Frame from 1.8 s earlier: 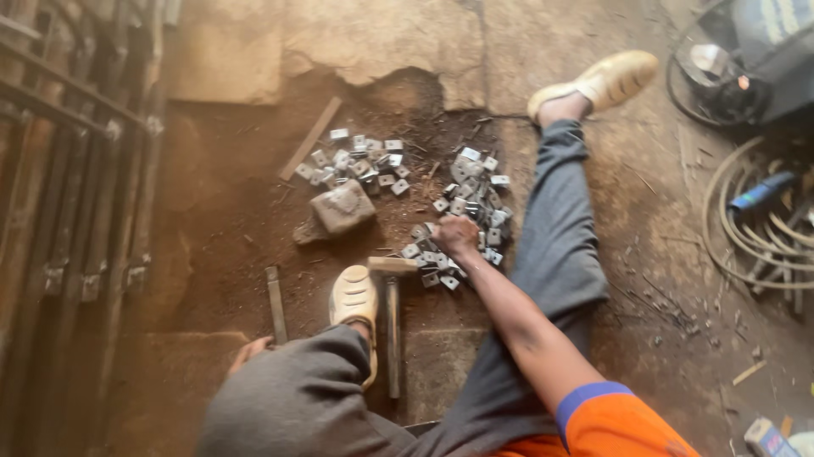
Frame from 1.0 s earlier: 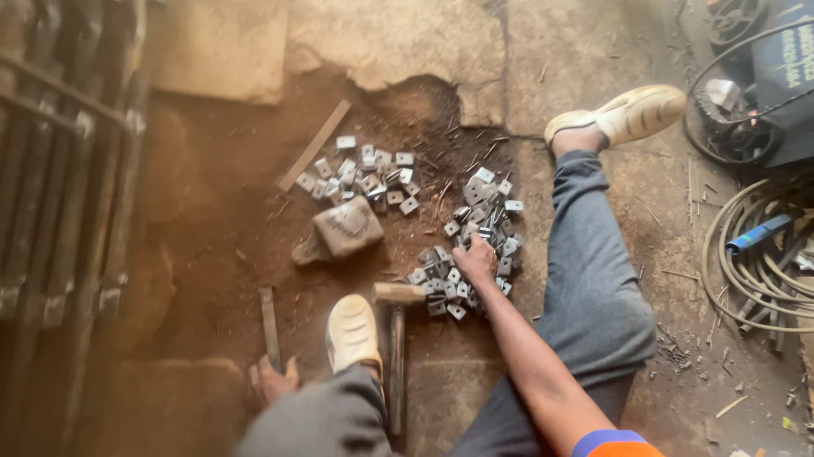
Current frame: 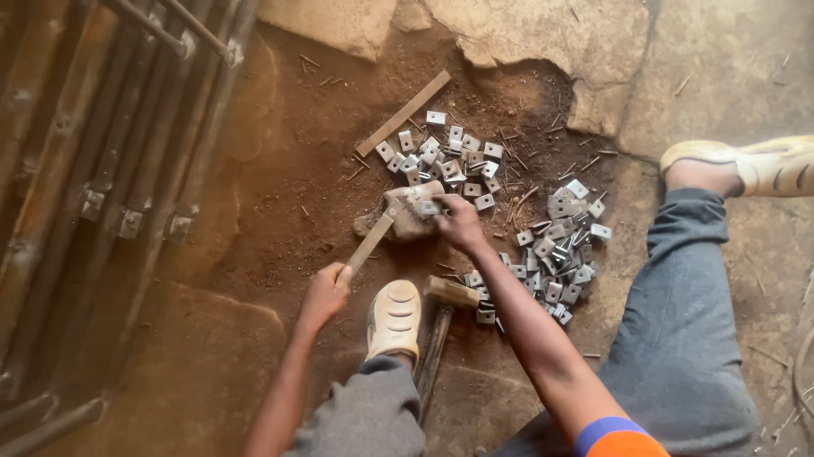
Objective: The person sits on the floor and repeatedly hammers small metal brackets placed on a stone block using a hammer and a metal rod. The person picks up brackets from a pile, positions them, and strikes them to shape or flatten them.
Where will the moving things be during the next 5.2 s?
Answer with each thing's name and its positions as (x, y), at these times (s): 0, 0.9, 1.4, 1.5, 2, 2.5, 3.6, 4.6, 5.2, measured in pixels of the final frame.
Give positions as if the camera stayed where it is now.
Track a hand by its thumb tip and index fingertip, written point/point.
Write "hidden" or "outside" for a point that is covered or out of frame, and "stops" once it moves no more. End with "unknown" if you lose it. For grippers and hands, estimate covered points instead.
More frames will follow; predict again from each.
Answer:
sledge hammer with metal handle: (440, 328) (440, 328) (444, 321) (444, 317) (513, 247) (443, 214) (486, 187) (466, 315) (449, 363)
flat metal bar tool: (370, 244) (392, 229) (398, 227) (398, 225) (399, 230) (400, 229) (403, 230) (409, 227) (395, 208)
small metal bracket with hole: (430, 208) (419, 198) (422, 201) (423, 200) (423, 199) hidden (424, 199) (425, 194) (411, 169)
left hand: (349, 270)/(349, 278) (382, 238)/(367, 257) (385, 237)/(368, 253) (386, 238)/(369, 253) (389, 239)/(376, 256) (393, 240)/(380, 257) (394, 240)/(382, 257) (400, 249)/(396, 260) (384, 237)/(382, 235)
right hand: (440, 215)/(435, 199) (430, 204)/(420, 191) (429, 342)/(448, 337) (431, 339)/(443, 331) (488, 275)/(497, 261) (446, 229)/(451, 209) (461, 198)/(471, 199) (453, 337)/(464, 318) (456, 319)/(476, 303)

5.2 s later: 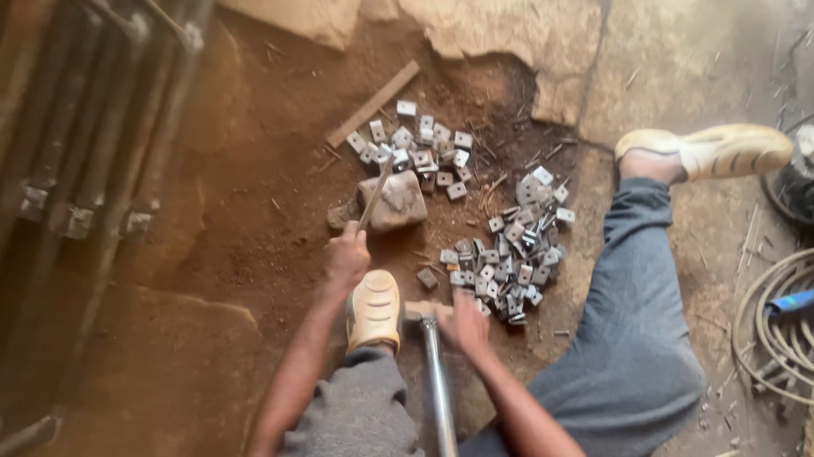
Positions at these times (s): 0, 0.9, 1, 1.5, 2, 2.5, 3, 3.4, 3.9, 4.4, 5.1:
sledge hammer with metal handle: (431, 349) (431, 349) (431, 349) (431, 349) (431, 349) (431, 349) (441, 353) (473, 271) (424, 210) (489, 179) (425, 213)
flat metal bar tool: (373, 202) (374, 243) (375, 243) (363, 242) (367, 238) (376, 224) stops
small metal bracket with hole: (427, 278) (422, 287) (420, 289) (417, 206) (404, 198) (400, 202) (405, 204) (401, 200) (398, 200) (396, 199) hidden
left hand: (363, 232)/(361, 230) (351, 269)/(351, 265) (351, 270)/(351, 265) (342, 262)/(340, 273) (345, 254)/(341, 268) (360, 231)/(348, 254) (366, 230)/(346, 247) (365, 233)/(350, 252) stops
right hand: (437, 309)/(455, 293) (417, 292)/(430, 282) (417, 296)/(427, 282) (424, 202)/(425, 200) (404, 211)/(405, 193) (405, 206)/(396, 201) (435, 351)/(443, 355) (464, 294)/(473, 272) (428, 215)/(443, 197) (457, 192)/(460, 185) (434, 221)/(440, 206)

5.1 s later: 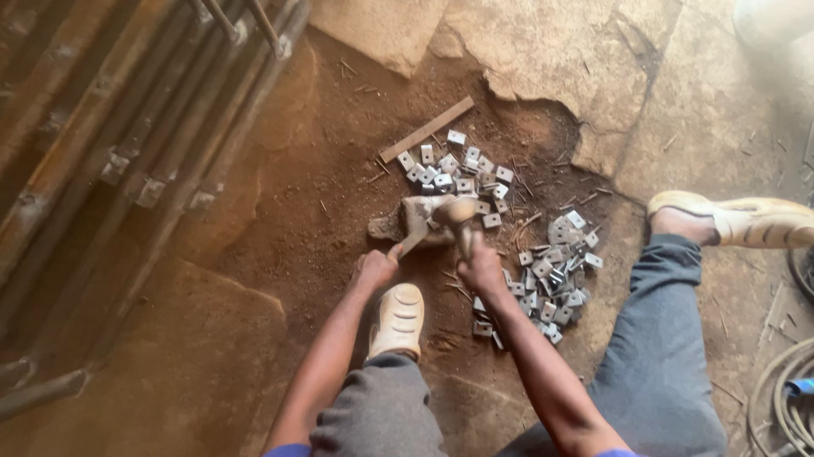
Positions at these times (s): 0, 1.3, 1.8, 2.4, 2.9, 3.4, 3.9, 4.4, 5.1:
sledge hammer with metal handle: (464, 239) (460, 384) (460, 384) (460, 384) (460, 384) (460, 384) (460, 384) (460, 370) (477, 239)
flat metal bar tool: (410, 241) (416, 207) (400, 229) (401, 232) (403, 251) (407, 241) (410, 237) (409, 242) (412, 236)
small metal bracket with hole: hidden hidden hidden (511, 272) (482, 259) (438, 219) (439, 222) (438, 223) (438, 216)
left hand: (400, 249)/(384, 266) (395, 229)/(392, 229) (375, 256)/(370, 262) (376, 259)/(371, 264) (384, 260)/(375, 272) (385, 247)/(374, 267) (393, 242)/(374, 259) (395, 246)/(375, 259) (398, 247)/(381, 262)
right hand: (468, 249)/(477, 235) (473, 328)/(487, 321) (535, 272)/(535, 266) (509, 275)/(516, 275) (484, 260)/(490, 248) (444, 222)/(435, 217) (453, 239)/(450, 220) (446, 372)/(450, 370) (473, 258)/(480, 242)

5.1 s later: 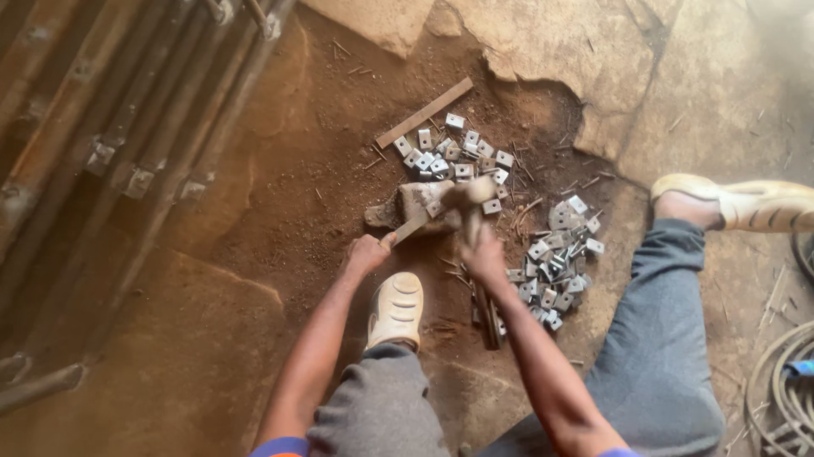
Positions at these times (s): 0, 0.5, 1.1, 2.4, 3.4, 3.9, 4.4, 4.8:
sledge hammer with metal handle: (473, 231) (530, 212) (518, 215) (478, 252) (461, 367) stops
flat metal bar tool: (408, 228) (410, 234) (418, 230) (406, 234) (399, 219) (400, 224) (396, 229) (394, 240)
small metal bracket with hole: hidden hidden hidden hidden hidden (486, 246) (447, 213) (448, 209)
left hand: (394, 240)/(378, 255) (396, 240)/(379, 254) (406, 236)/(391, 250) (393, 242)/(378, 259) (378, 246)/(371, 250) stops
right hand: (470, 250)/(477, 234) (490, 228)/(507, 213) (485, 226)/(500, 213) (466, 273)/(479, 255) (501, 280)/(506, 271) (478, 245)/(484, 241) (455, 209)/(457, 202) (445, 212)/(448, 207)

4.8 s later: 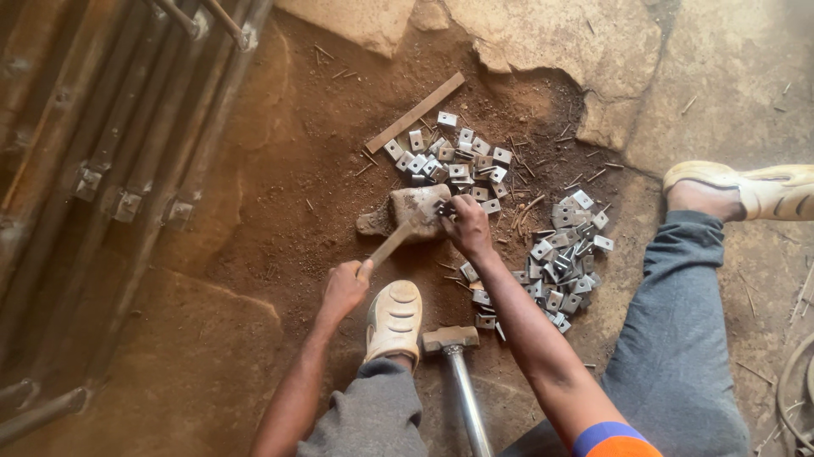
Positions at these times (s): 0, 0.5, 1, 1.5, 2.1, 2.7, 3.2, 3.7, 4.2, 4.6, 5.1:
sledge hammer with metal handle: (460, 374) (460, 374) (460, 374) (469, 372) (651, 273) (532, 187) (480, 207) (464, 224) (453, 241) (503, 224) (496, 218)
flat metal bar tool: (388, 246) (390, 246) (403, 230) stops
small metal bracket with hole: (444, 208) (440, 217) (431, 211) stops
left hand: (369, 260)/(364, 276) (371, 261)/(365, 275) (381, 236)/(370, 262) (387, 236)/(370, 259) stops
right hand: (441, 211)/(444, 205) (443, 223)/(445, 209) (431, 214)/(429, 211) (459, 346)/(477, 337) (556, 289)/(567, 283) (504, 210)/(522, 199) (472, 228)/(482, 210) (465, 248)/(472, 229) (455, 244)/(462, 230) (473, 234)/(487, 221) (469, 240)/(481, 230)

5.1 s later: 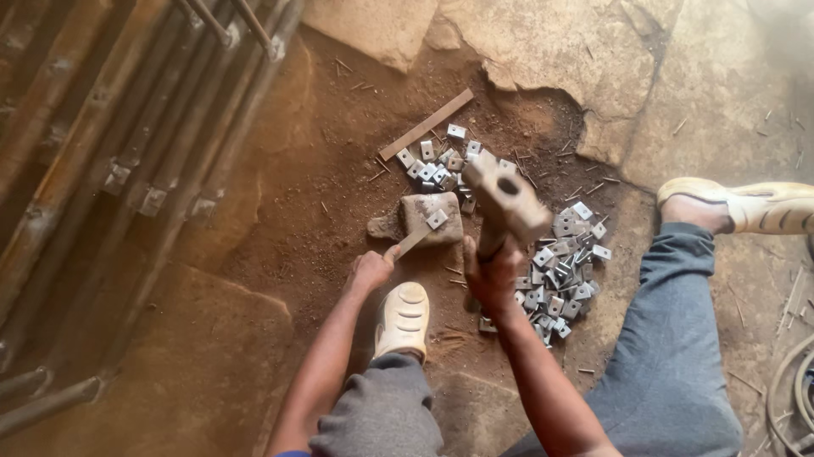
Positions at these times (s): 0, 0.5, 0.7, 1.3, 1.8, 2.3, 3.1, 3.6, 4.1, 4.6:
sledge hammer with metal handle: (499, 222) (474, 346) (467, 386) stops
flat metal bar tool: (412, 240) (411, 232) (425, 217) (418, 217) (408, 238) (427, 228) (411, 238) (410, 247) (406, 256) (417, 239)
small metal bracket with hole: (438, 220) (436, 205) (450, 191) hidden hidden hidden hidden hidden hidden hidden
small metal bracket with hole: hidden hidden hidden hidden hidden hidden (513, 290) (495, 245) (457, 225) (447, 223)
left hand: (397, 246)/(381, 265) (402, 253)/(396, 261) (406, 246)/(400, 244) (396, 250)/(390, 253) (401, 261)/(393, 264) (398, 257)/(389, 259) (393, 262)/(385, 276) (390, 267)/(383, 277) (385, 271)/(379, 286) (395, 245)/(383, 268)
right hand: (472, 246)/(484, 236) (462, 368)/(466, 350) (458, 396)/(470, 382) outside/(729, 376) (544, 304)/(544, 294) (549, 276)/(544, 271) (514, 295)/(518, 284) (484, 251)/(489, 241) (459, 226)/(459, 226) (446, 222)/(445, 224)

